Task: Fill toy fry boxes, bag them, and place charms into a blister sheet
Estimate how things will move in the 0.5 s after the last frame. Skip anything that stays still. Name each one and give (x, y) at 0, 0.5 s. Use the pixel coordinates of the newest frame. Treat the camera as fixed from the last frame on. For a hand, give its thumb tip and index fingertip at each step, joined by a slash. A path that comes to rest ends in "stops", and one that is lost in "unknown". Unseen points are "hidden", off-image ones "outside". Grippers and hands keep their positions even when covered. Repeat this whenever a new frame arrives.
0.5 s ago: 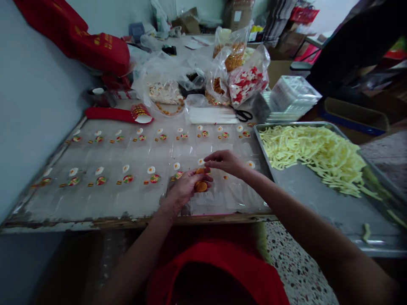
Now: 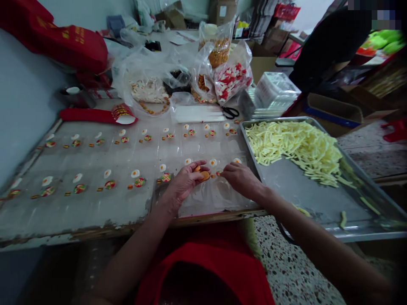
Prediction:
handful of small orange charms: (202, 175) (221, 165)
left hand: (207, 176)/(207, 163) (234, 169)/(228, 160)
right hand: (227, 176)/(221, 178) (237, 165)/(236, 165)

